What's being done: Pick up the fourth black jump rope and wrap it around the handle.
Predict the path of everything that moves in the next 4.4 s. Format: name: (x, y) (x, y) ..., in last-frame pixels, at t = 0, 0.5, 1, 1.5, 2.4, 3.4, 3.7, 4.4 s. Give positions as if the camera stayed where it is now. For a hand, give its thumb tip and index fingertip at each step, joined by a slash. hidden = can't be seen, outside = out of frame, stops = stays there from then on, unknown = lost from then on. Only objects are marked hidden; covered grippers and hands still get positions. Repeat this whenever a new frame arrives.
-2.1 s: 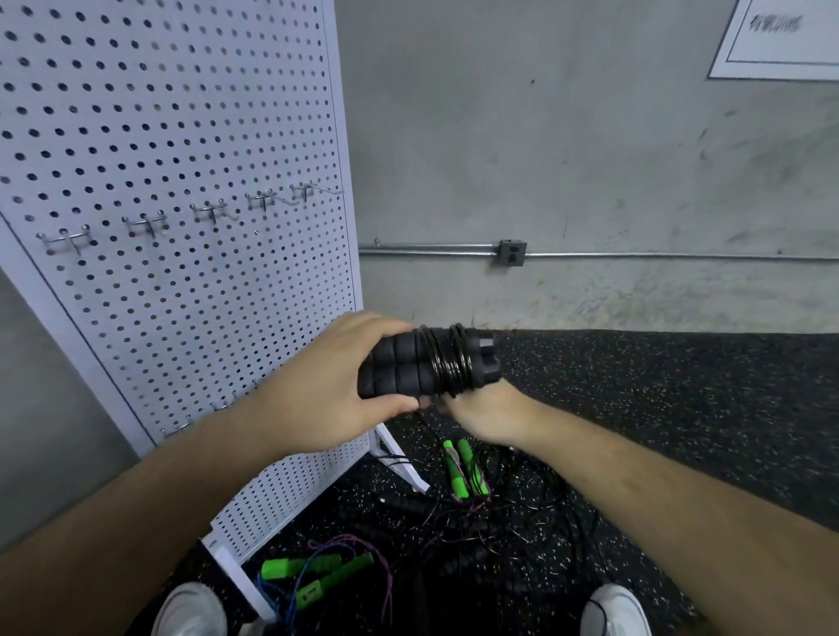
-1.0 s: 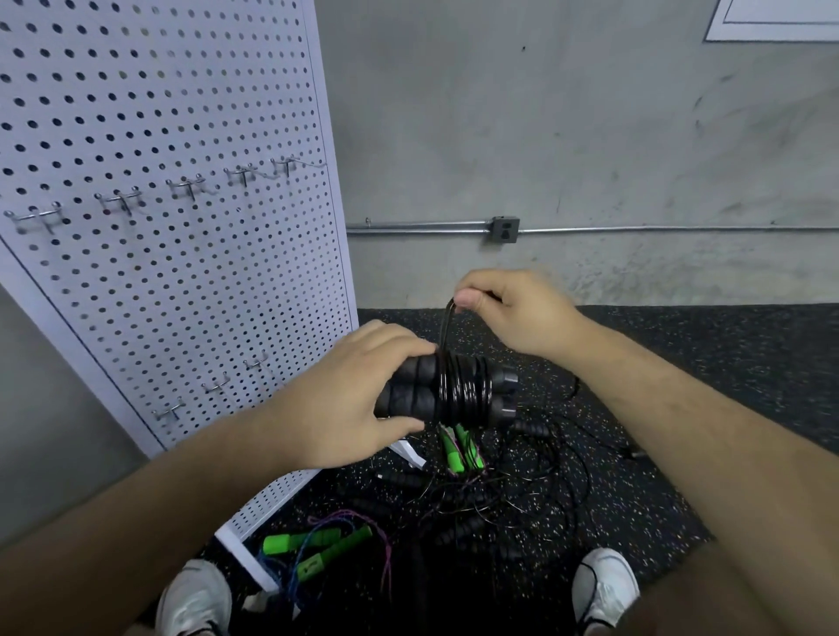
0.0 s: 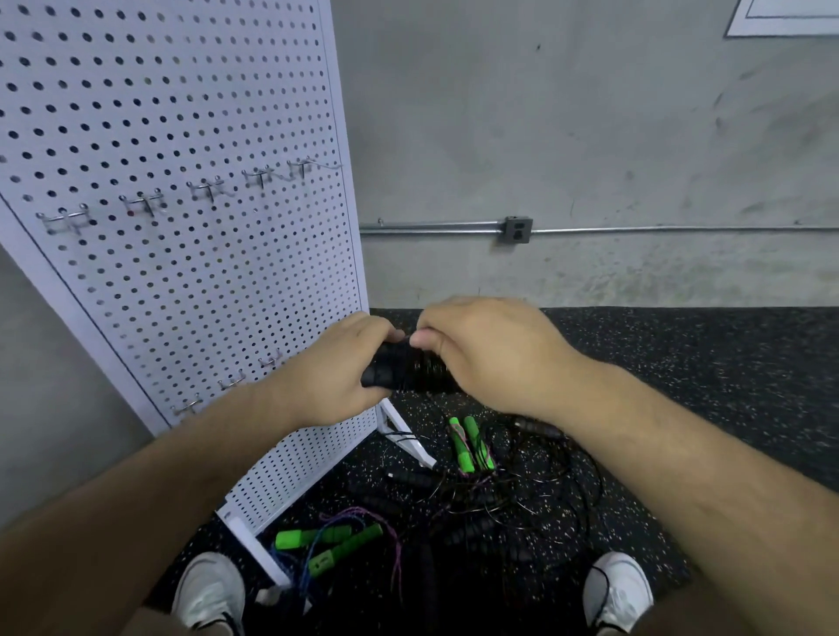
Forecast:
black jump rope with foam handles: (412, 368) (461, 344) (404, 284) (381, 276) (370, 280) (367, 280) (360, 277) (375, 287)
left hand: (393, 387)/(398, 346) (438, 394)/(426, 322) (407, 323)/(373, 280) (380, 282)/(369, 228) (345, 278)/(372, 241) (384, 314)/(373, 244) (376, 319)/(366, 241) (387, 308)/(384, 250)
right hand: (413, 325)/(425, 331) (464, 341)/(444, 337) (400, 331)/(410, 347) (391, 330)/(386, 286) (423, 307)/(411, 290) (398, 314)/(390, 301) (392, 315)/(383, 312) (394, 317)/(388, 304)

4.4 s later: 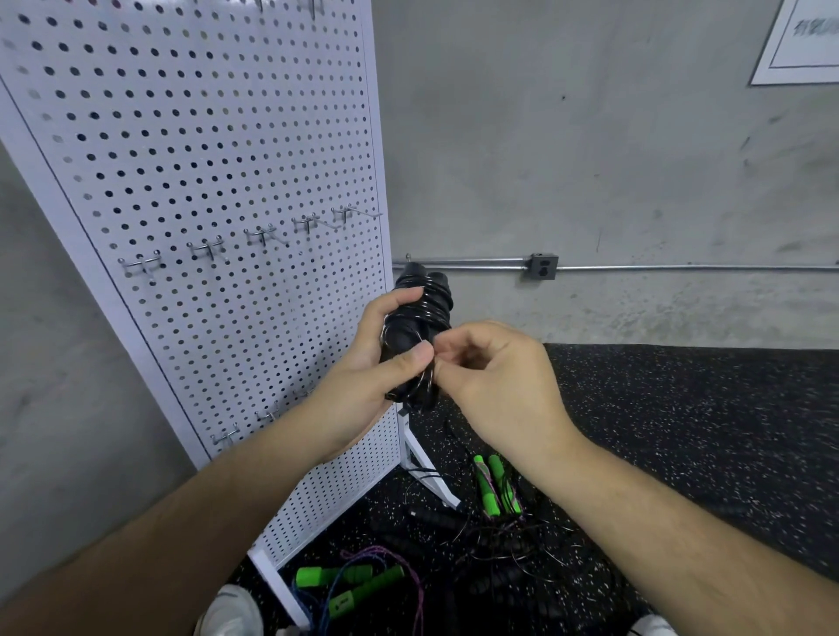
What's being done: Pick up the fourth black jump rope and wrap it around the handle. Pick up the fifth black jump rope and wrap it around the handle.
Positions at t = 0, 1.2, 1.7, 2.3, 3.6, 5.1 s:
black jump rope with foam handles: (416, 332) (412, 416) (384, 395) (355, 472) outside hidden
left hand: (426, 353)/(424, 296) (414, 421)/(423, 381) (404, 440)/(377, 364) (356, 521)/(346, 455) outside outside/(473, 627)
right hand: (432, 360)/(429, 348) (422, 372)/(419, 372) (407, 382)/(407, 386) (362, 495)/(382, 453) outside outside/(492, 627)

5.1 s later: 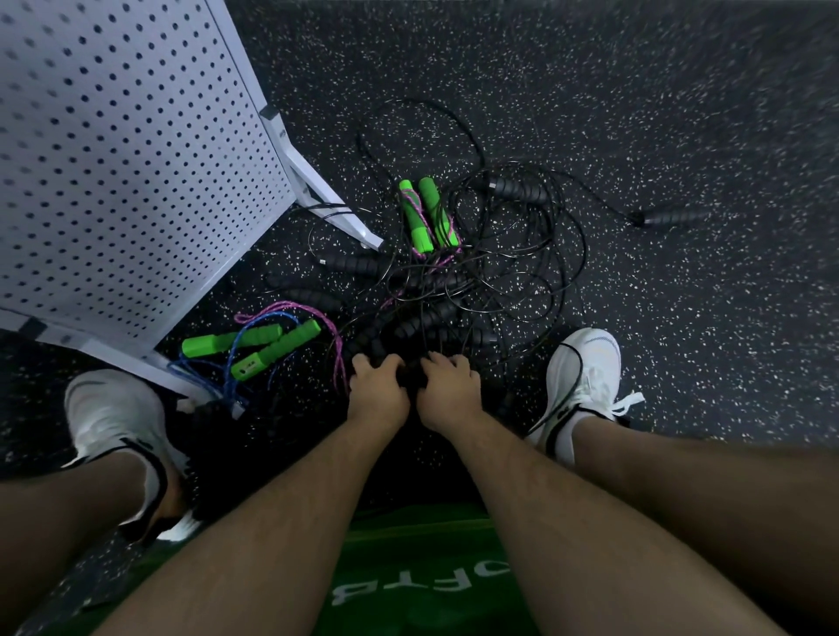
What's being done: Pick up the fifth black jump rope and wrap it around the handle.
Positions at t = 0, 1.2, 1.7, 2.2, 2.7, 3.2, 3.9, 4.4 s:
black jump rope with foam handles: (413, 375) outside outside outside outside (355, 27) (323, 148) (347, 130)
right hand: (423, 388)/(422, 363) outside outside unknown

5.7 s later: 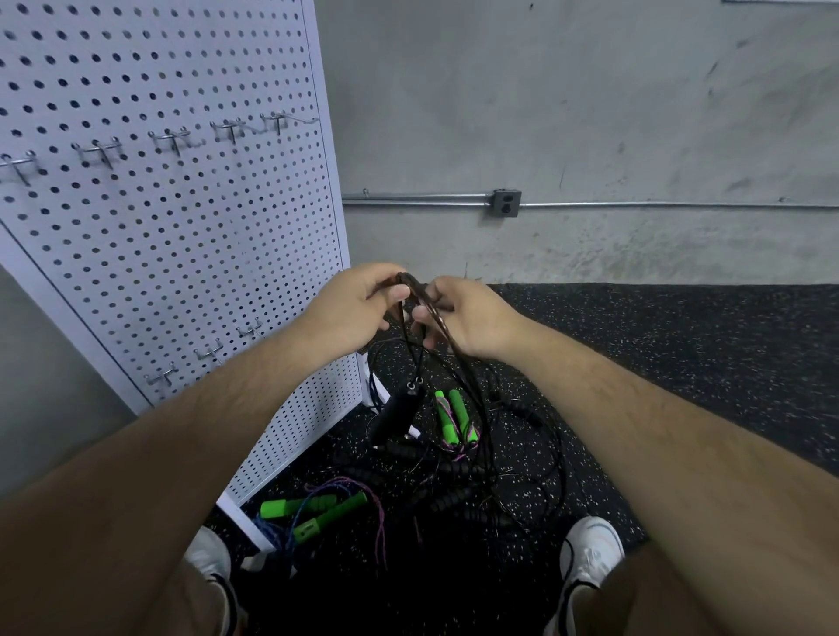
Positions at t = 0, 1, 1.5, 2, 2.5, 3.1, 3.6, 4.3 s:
black jump rope with foam handles: (409, 387) (415, 377) (334, 362) (432, 395) (340, 345) (367, 372) (383, 378) (371, 384)
left hand: (402, 288)/(421, 287) (406, 253)/(425, 240) (356, 238)/(362, 250) (434, 294)/(439, 308) (374, 228)/(388, 245) (407, 279)/(416, 304) (419, 312)/(428, 330) (405, 272)/(404, 281)
right hand: (418, 310)/(422, 313) (406, 267)/(403, 272) (423, 231)/(417, 274) (424, 196)/(402, 213) (396, 345)/(401, 350) (415, 272)/(406, 258) (438, 227)/(430, 239) (426, 267)/(423, 287)

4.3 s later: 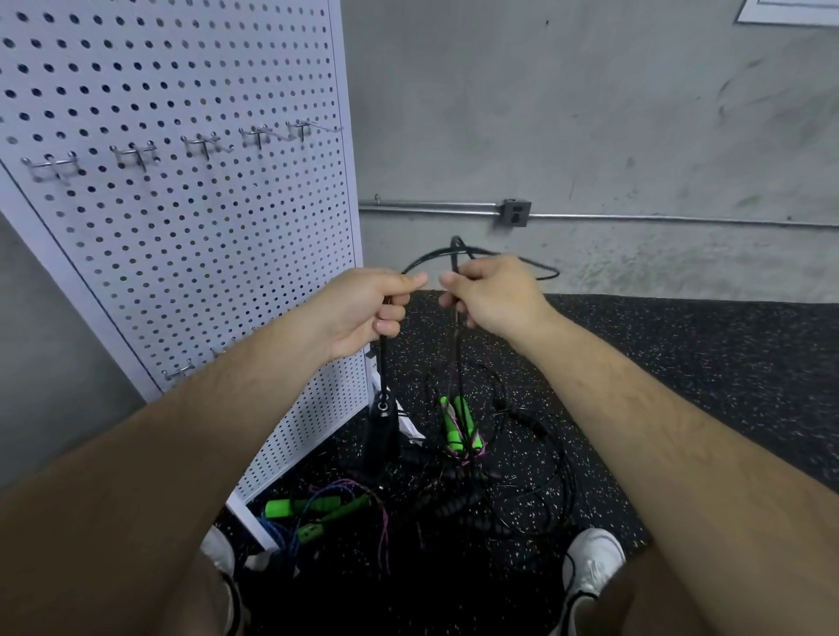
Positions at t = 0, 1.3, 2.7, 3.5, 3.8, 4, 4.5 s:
black jump rope with foam handles: (385, 387) (420, 372) (401, 273) (388, 279) (381, 262) (394, 262) (358, 264)
left hand: (422, 278)/(421, 287) (414, 295)/(428, 308) (382, 286)/(367, 246) (390, 305)/(372, 233) (384, 287)/(363, 226) (394, 289)/(378, 218) (351, 291)/(350, 217)
right hand: (443, 274)/(439, 294) (415, 256)/(425, 283) (406, 300)/(439, 223) (396, 304)/(420, 224) (377, 312)/(404, 266) (301, 343)/(302, 309) (363, 305)/(360, 323)

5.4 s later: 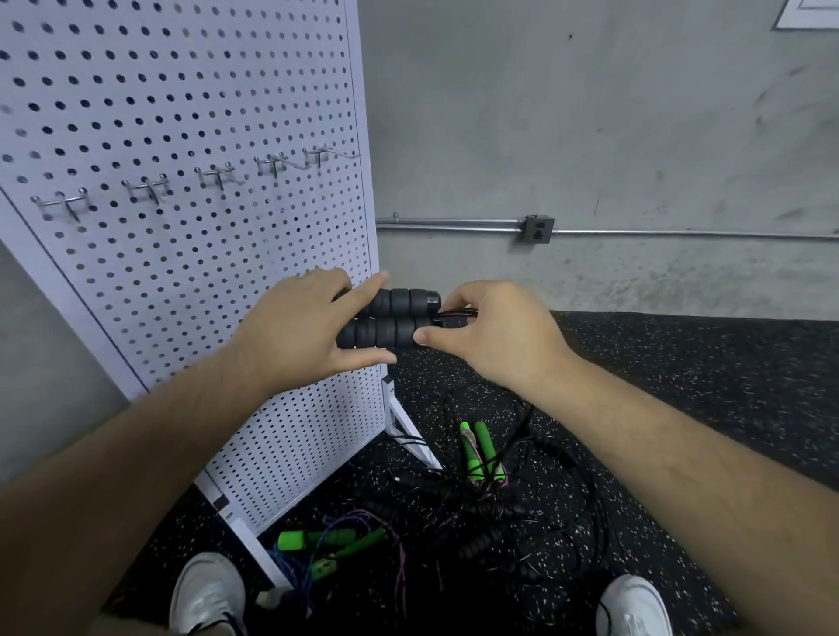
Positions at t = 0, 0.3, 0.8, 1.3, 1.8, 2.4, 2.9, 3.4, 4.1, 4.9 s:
black jump rope with foam handles: (391, 320) (388, 322) (389, 322) (388, 320) (398, 331) (430, 334) (374, 292) (395, 319) (408, 302) (393, 331)
left hand: (389, 353)/(378, 272) (385, 355)/(371, 269) (387, 356)/(376, 275) (385, 350)/(371, 285) (403, 361)/(389, 306) (432, 370)/(422, 306) (379, 320)/(356, 272) (395, 349)/(379, 295) (412, 331)/(390, 270) (391, 358)/(377, 304)
right hand: (415, 331)/(440, 320) (412, 333)/(433, 324) (413, 339)/(430, 323) (420, 317)/(425, 316) (423, 317)/(435, 321) (454, 338)/(441, 344) (404, 337)/(408, 365) (458, 285)/(464, 296) (419, 350)/(420, 377) (444, 328)/(447, 346)

